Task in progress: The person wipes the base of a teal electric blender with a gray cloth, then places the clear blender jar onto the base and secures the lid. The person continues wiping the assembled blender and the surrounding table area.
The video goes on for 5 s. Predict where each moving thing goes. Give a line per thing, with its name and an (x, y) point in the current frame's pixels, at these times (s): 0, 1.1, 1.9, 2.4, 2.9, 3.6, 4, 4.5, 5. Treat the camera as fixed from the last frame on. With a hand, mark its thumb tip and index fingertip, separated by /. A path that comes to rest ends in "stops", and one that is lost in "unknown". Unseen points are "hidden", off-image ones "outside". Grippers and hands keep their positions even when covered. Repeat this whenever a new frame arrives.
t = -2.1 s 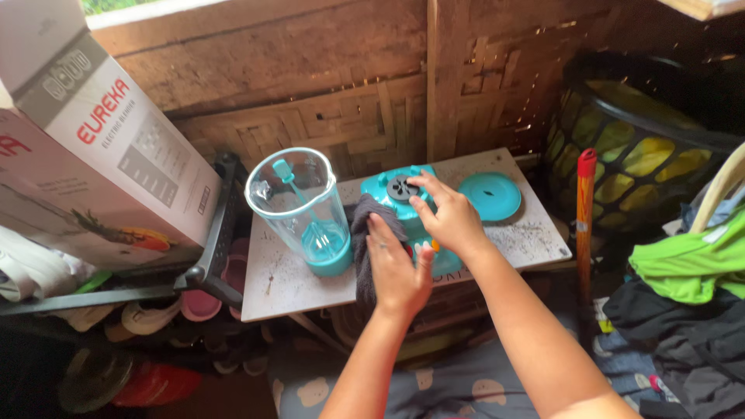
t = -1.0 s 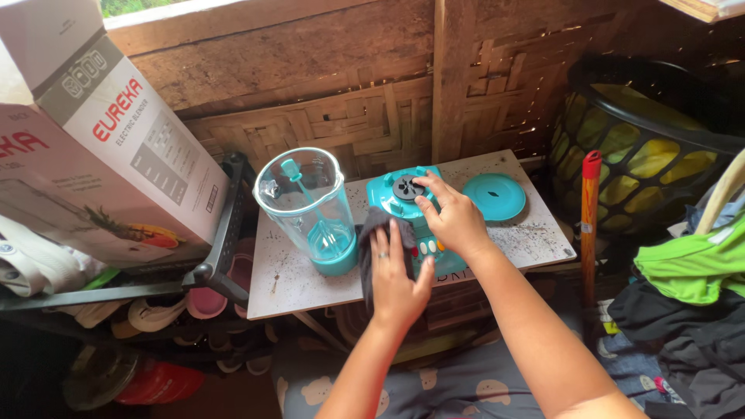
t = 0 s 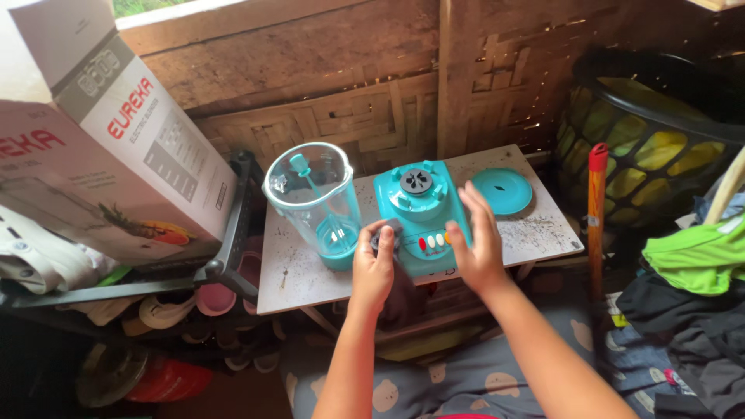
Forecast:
gray cloth: (398, 285) (417, 223) (439, 227) (454, 224) (424, 158) (466, 211) (417, 186) (430, 160) (465, 187)
left hand: (389, 226)/(390, 219) (425, 247)/(412, 219) (430, 257)/(373, 213) (435, 261)/(373, 209) (439, 260)/(377, 212) (439, 259)/(378, 214) (438, 257)/(376, 212) stops
right hand: (448, 223)/(463, 189) (393, 256)/(394, 231) (407, 255)/(406, 241) (445, 236)/(451, 225) (434, 144)/(435, 151) (454, 214)/(456, 199) (426, 162)/(435, 149) (419, 178)/(431, 145) (470, 183)/(456, 171)

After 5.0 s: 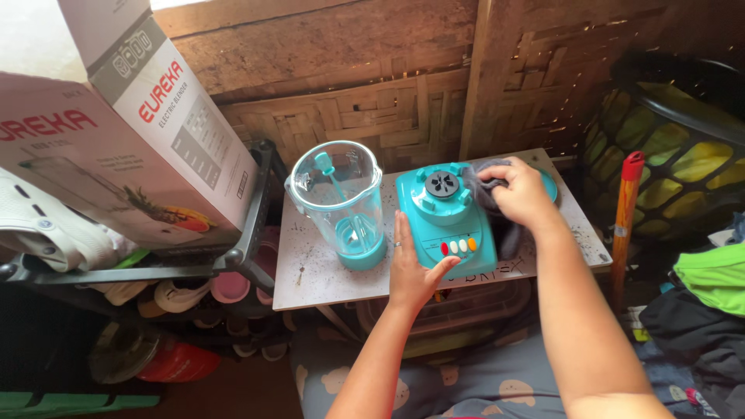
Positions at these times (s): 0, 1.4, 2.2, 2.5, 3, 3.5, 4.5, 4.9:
gray cloth: (491, 192) (490, 187) (463, 186) (471, 183) (469, 195) (456, 191) (460, 180) (453, 190)
right hand: (497, 188)/(482, 175) (502, 192)/(479, 182) (475, 202)/(454, 192) (483, 202)/(461, 189) (478, 216)/(459, 202) (460, 218)/(441, 201) (468, 208)/(444, 190) (469, 213)/(444, 196)

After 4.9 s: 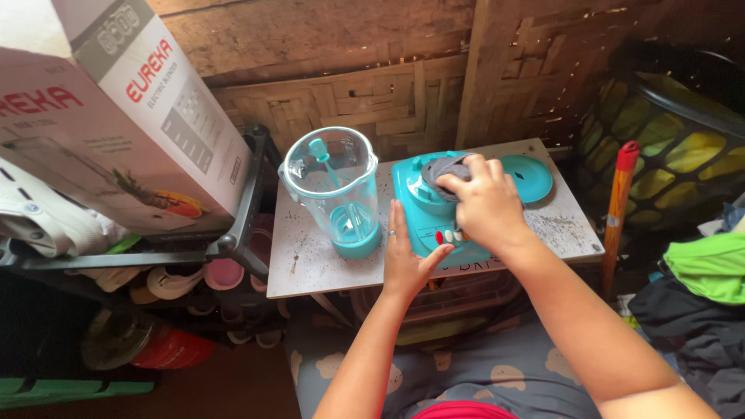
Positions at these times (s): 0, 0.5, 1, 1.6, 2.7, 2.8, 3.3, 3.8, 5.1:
gray cloth: (451, 173) (450, 173) (443, 164) (462, 145) (484, 192) (482, 165) (483, 171) (473, 171) (487, 195)
right hand: (465, 197)/(442, 180) (457, 199)/(438, 185) (443, 188)/(423, 173) (461, 154)/(457, 140) (486, 212)/(486, 187) (488, 180)/(483, 160) (469, 184)/(474, 172) (477, 160)/(469, 160) (479, 204)/(478, 192)

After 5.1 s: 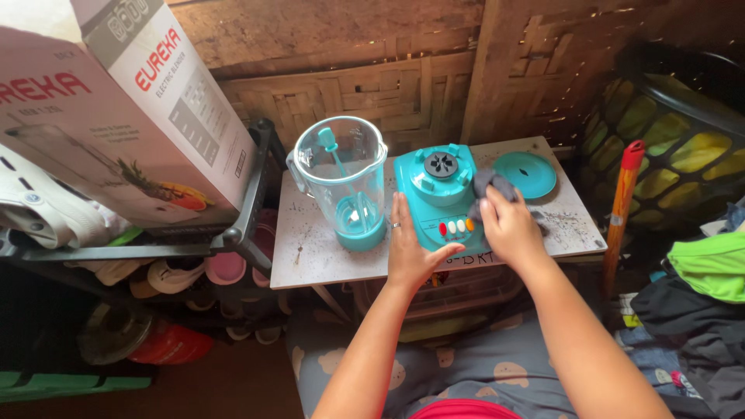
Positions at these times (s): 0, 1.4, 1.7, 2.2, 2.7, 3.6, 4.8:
gray cloth: (491, 192) (478, 184) (468, 191) (493, 211) (475, 224) (492, 208) (500, 230)
left hand: (462, 248)/(398, 192) (462, 254)/(397, 195) (457, 248)/(395, 195) (461, 252)/(396, 193) (439, 238)/(397, 193) (461, 252)/(399, 193) (420, 221)/(401, 194)
right hand: (483, 201)/(482, 189) (463, 203)/(460, 189) (444, 214)/(440, 196) (480, 227)/(480, 210) (428, 245)/(420, 223) (488, 221)/(487, 212) (487, 238)/(488, 225)

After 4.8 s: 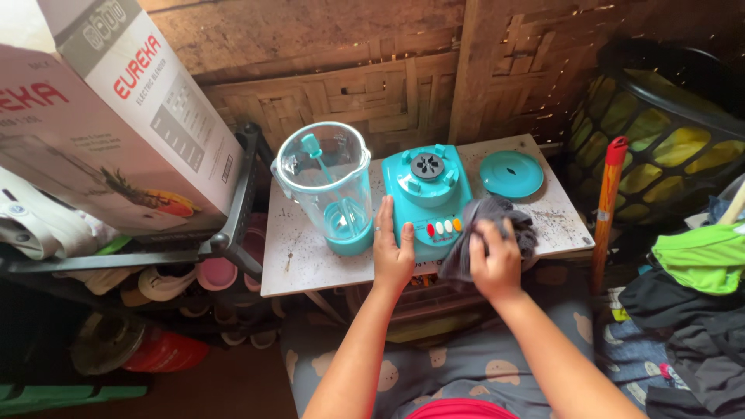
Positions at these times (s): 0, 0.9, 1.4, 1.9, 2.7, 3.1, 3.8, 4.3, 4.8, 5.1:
gray cloth: (489, 230) (471, 202) (467, 189) (483, 232) (462, 215) (448, 231) (480, 228) (456, 152) (475, 210) (495, 226)
left hand: (409, 223)/(389, 196) (412, 223)/(384, 197) (415, 223)/(386, 197) (411, 223)/(384, 197) (400, 234)/(386, 199) (388, 234)/(386, 202) (410, 229)/(385, 199) stops
right hand: (476, 239)/(477, 226) (469, 186)/(482, 166) (470, 158)/(475, 156) (461, 229)/(488, 207) (437, 236)/(443, 216) (399, 244)/(394, 228) (480, 228)/(480, 209) (458, 140)/(449, 138) (465, 212)/(482, 196) (520, 208)/(501, 198)

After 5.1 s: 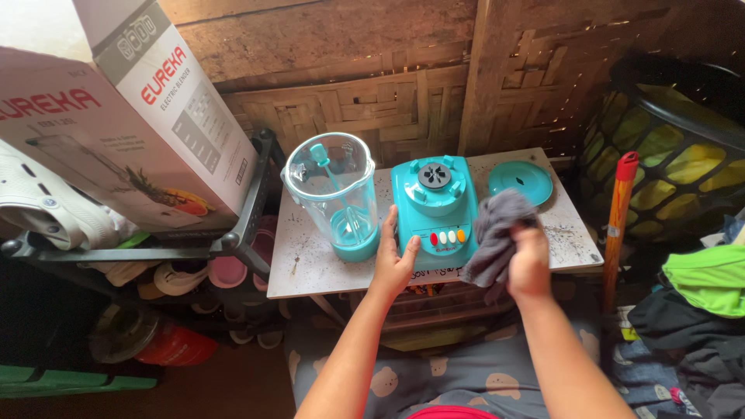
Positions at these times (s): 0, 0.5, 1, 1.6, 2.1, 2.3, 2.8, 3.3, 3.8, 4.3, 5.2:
gray cloth: (498, 235) (464, 240) (432, 219) (428, 230) (443, 211) (438, 211) (436, 225) (433, 218) (438, 228) stops
left hand: (417, 237)/(395, 208) (424, 249)/(416, 237) (429, 218)/(396, 191) (432, 244)/(388, 219) (428, 162)/(405, 139) (407, 165)/(388, 155) (414, 210)/(388, 194) (409, 169)/(393, 157) (400, 199)/(399, 193) (415, 206)/(391, 184) (426, 236)/(419, 201)
right hand: (523, 219)/(505, 207) (503, 208)/(486, 197) (497, 201)/(498, 180) (479, 221)/(472, 192) stops

